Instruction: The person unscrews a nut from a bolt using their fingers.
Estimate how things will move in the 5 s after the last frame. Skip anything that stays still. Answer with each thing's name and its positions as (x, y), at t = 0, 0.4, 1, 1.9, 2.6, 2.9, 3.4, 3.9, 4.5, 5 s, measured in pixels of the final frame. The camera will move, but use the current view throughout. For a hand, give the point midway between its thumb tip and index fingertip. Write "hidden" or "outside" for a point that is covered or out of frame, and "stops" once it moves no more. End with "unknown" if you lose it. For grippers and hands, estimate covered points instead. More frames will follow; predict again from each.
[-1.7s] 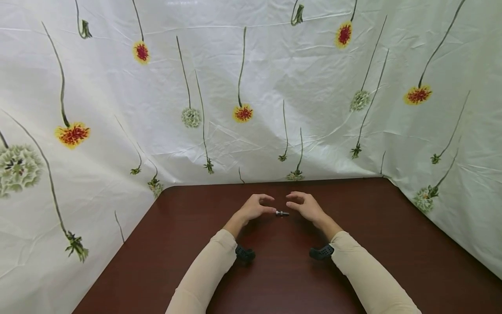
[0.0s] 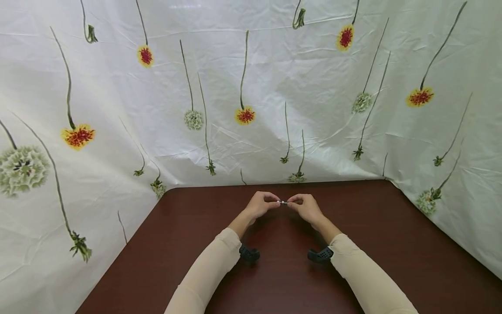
metal bolt: (284, 202) (284, 193) (282, 186) stops
small metal nut: (282, 202) (283, 193) (282, 186) stops
left hand: (270, 202) (271, 193) (271, 186) stops
right hand: (277, 203) (279, 193) (274, 185) stops

